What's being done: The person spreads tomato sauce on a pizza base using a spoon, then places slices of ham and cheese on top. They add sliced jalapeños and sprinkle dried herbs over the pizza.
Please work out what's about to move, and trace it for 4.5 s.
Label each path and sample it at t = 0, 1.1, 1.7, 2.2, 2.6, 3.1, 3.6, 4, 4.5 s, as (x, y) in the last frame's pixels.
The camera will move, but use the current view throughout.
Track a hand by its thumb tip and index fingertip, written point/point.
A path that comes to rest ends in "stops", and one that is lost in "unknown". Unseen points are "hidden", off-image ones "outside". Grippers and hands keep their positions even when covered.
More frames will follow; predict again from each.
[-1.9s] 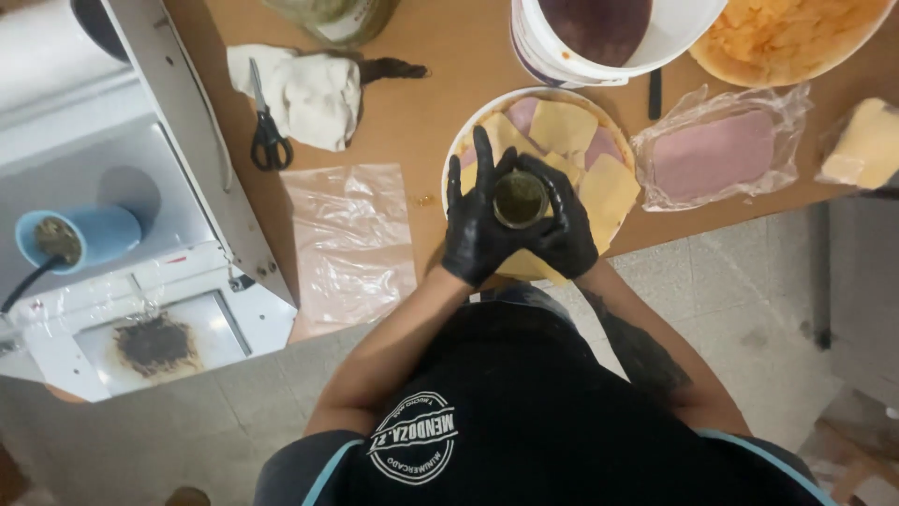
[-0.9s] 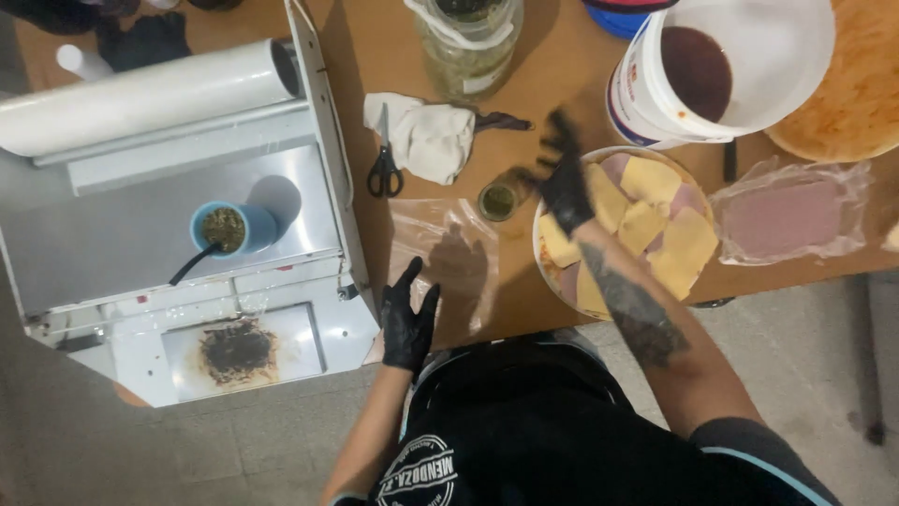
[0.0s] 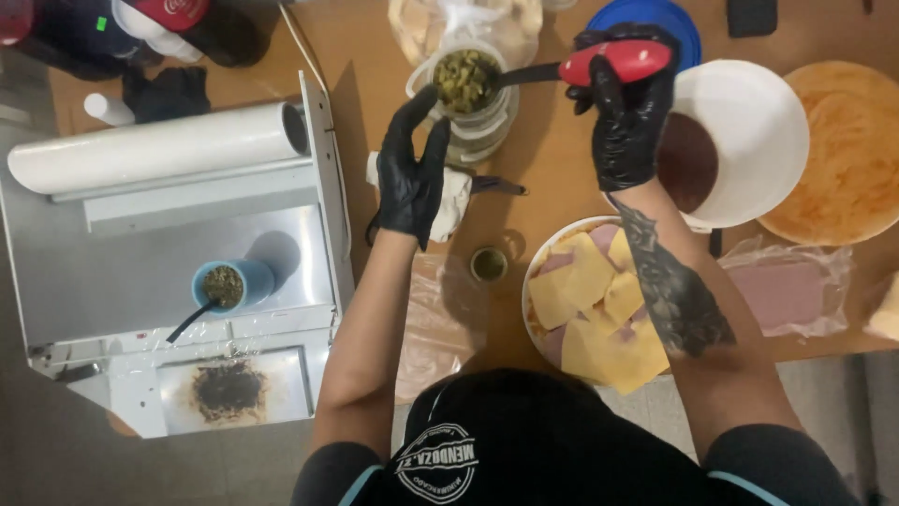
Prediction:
red-handled black slotted spoon: (555, 72) (582, 98) (554, 171) (575, 159) (538, 110) (465, 105) (465, 105) (465, 105) hidden
handful of green jalapeño slices: (464, 82) (467, 76) (464, 83) (459, 93) (448, 183) (601, 271) (621, 315) (632, 308) (629, 312)
left hand: (441, 125)/(430, 94) (439, 97)/(425, 66) (436, 67)/(457, 54) (437, 70)/(454, 57) (435, 150)/(452, 140) (596, 246)/(602, 233) (591, 293)/(596, 281) (591, 286)/(583, 270) (591, 348)/(600, 315)
right hand: (595, 57)/(620, 45) (662, 100)/(653, 91) (579, 239)/(610, 210) (586, 206)/(664, 220) (574, 99)/(600, 94) (587, 275)/(598, 252) (655, 312)/(661, 308) (675, 296)/(678, 290) (631, 356)/(630, 344)

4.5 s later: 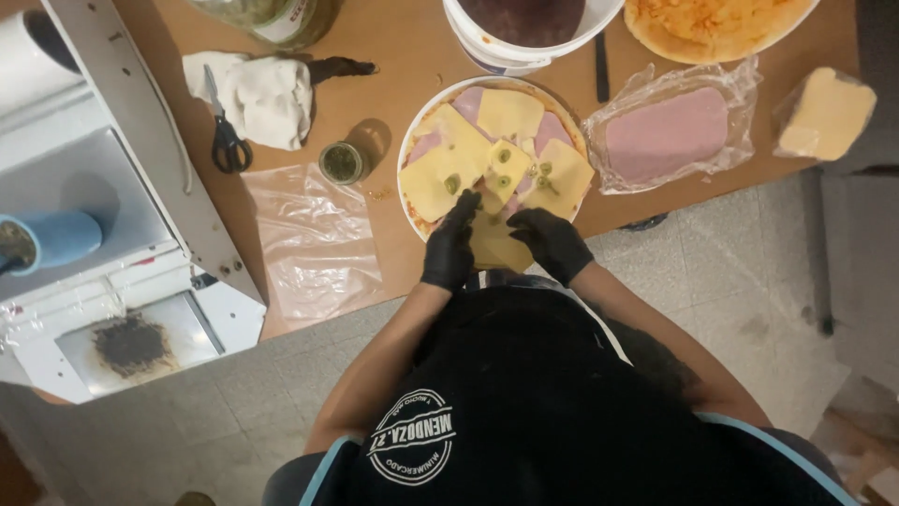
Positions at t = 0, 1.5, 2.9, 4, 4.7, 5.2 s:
handful of green jalapeño slices: (503, 183) (457, 185) (498, 182) (486, 181) (482, 179) (468, 190)
left hand: (469, 229)/(471, 192) (431, 189)/(413, 155) (465, 185)/(469, 170) (421, 194)/(420, 176) (428, 228)/(427, 212) (410, 223)/(405, 206)
right hand: (512, 229)/(510, 217) (439, 94)/(422, 89) (549, 173)/(544, 157) (491, 123)/(485, 124) (521, 137)/(520, 120) (522, 115)/(525, 119)

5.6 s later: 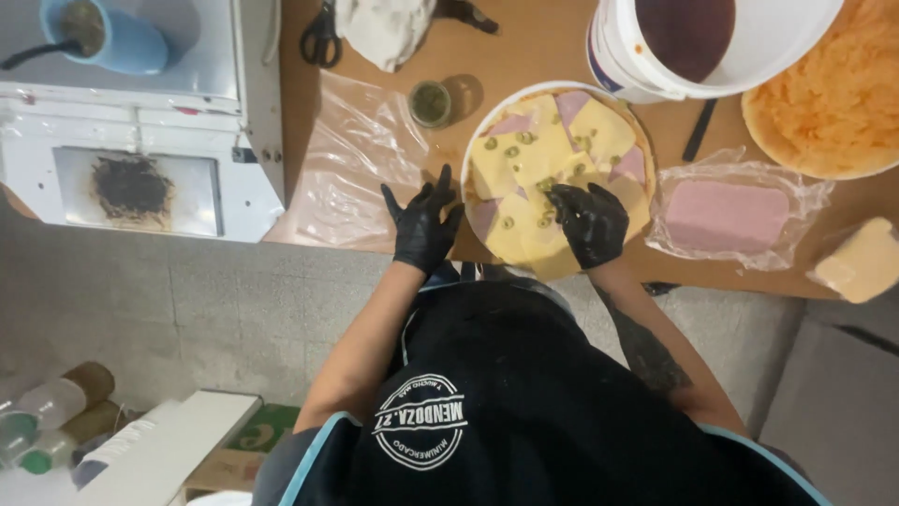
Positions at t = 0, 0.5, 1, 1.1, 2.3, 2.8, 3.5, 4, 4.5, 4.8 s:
small glass herb jar: (431, 104) (431, 104) (431, 104) (431, 104) (431, 104) (431, 104) (544, 177) (569, 184) (553, 183) (606, 202)
white cloth: (385, 28) outside outside (323, 41) (280, 143) (313, 167) (343, 152) (332, 162) stops
left hand: (457, 202)/(448, 166) (347, 14)/(341, 20) outside (172, 94)/outside (240, 119)/(255, 114) (314, 130)/(301, 127) (376, 196)/(354, 127) stops
right hand: (552, 196)/(554, 184) (461, 154)/(450, 133) (332, 39)/(322, 0) (336, 87)/(332, 30) (314, 154)/(345, 107) (374, 156)/(415, 128) (501, 199)/(557, 153) (543, 200)/(581, 161) (546, 178)/(578, 147) (580, 213)/(622, 184)

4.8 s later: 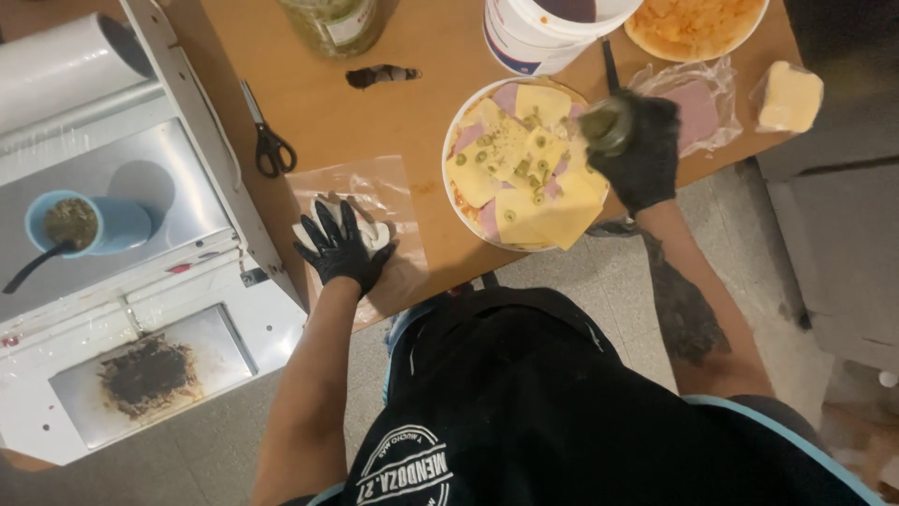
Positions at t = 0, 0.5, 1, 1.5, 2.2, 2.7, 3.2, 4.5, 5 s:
small glass herb jar: (605, 126) (650, 176) (579, 220) (540, 166) (548, 101) (449, 63) stops
white cloth: (344, 232) (345, 225) (346, 232) (346, 226) (311, 156) (302, 109) stops
blue mate cup with straw: (86, 224) (86, 224) (86, 224) (86, 224) (86, 224) (86, 224) (86, 224) (198, 16) (240, 35)
left hand: (397, 238)/(343, 201) (393, 243)/(344, 200) (394, 243)/(345, 200) (393, 245)/(345, 199) (290, 141)/(271, 117) (396, 145)/(383, 128) (388, 196)/(380, 184) outside/(20, 149) (166, 156)/(205, 137)
right hand: (587, 150)/(611, 104) (627, 197)/(653, 157) (569, 240)/(583, 188) (537, 197)/(544, 141) (514, 128)/(542, 83) (431, 87)/(465, 34) (495, 157)/(505, 134) (161, 40)/outside (274, 112)/(293, 64)

